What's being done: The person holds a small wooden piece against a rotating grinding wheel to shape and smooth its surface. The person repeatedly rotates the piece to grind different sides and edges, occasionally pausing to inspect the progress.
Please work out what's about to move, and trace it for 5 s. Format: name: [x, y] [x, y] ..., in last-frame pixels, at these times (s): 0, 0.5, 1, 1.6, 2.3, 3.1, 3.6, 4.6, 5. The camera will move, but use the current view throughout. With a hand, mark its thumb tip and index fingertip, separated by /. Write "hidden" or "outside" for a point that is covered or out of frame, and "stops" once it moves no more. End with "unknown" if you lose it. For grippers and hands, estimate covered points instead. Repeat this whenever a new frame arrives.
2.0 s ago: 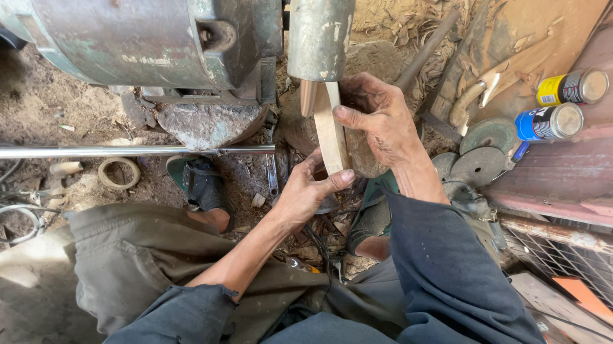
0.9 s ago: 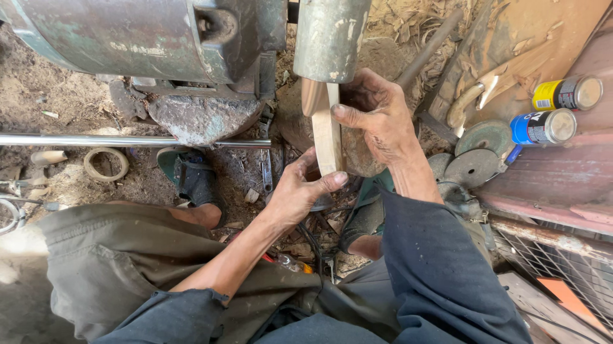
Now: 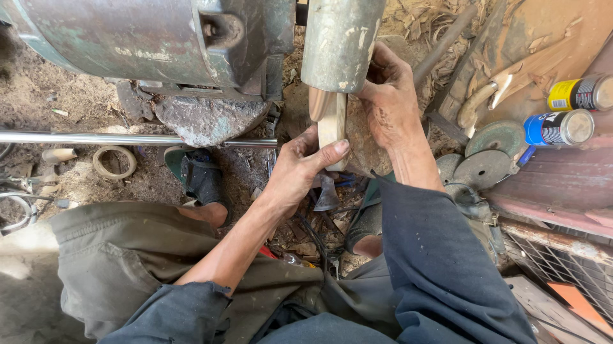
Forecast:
curved pale wooden handle piece: [332, 118] [331, 125] [331, 110] [350, 125] [331, 128] [334, 113] [337, 112] [336, 110] [341, 108]
left hand: [342, 149]/[334, 131] [347, 170]/[327, 134] [343, 148]/[337, 127] [364, 179]/[328, 140] [351, 181]/[335, 146] [350, 150]/[341, 125] [351, 137]/[342, 116] [349, 149]/[340, 118] [351, 136]/[345, 114]
right hand: [345, 82]/[350, 49] [341, 89]/[348, 67] [348, 64]/[356, 51] [365, 95]/[368, 58] [345, 81]/[342, 57] [341, 62]/[348, 41] [355, 52]/[351, 45] [350, 64]/[338, 58] [358, 58]/[345, 54]

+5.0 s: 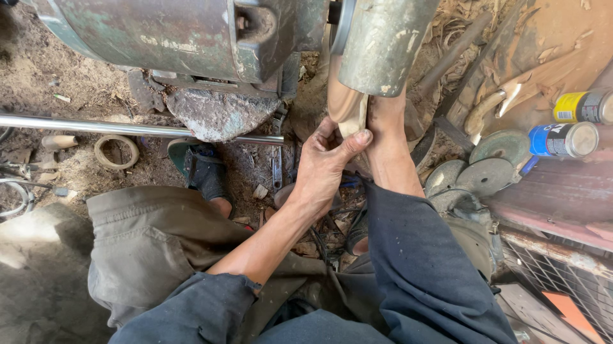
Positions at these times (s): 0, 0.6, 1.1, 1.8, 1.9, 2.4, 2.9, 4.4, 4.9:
curved pale wooden handle piece: [355, 110] [364, 121] [378, 166] [358, 123] [358, 124] [360, 123] [359, 123] [374, 139] [392, 138]
left hand: [366, 137]/[358, 116] [360, 163]/[353, 142] [337, 164]/[347, 127] [359, 143]/[340, 121] [363, 142]/[341, 123] [375, 147]/[350, 133] [377, 154]/[353, 146] [358, 178]/[335, 155] [365, 195]/[364, 165]
right hand: [374, 60]/[360, 56] [374, 80]/[353, 81] [391, 130]/[365, 141] [379, 120]/[369, 101] [379, 119]/[368, 103] [379, 110]/[368, 103] [378, 104]/[371, 99] [421, 126]/[405, 121] [448, 124]/[431, 114]

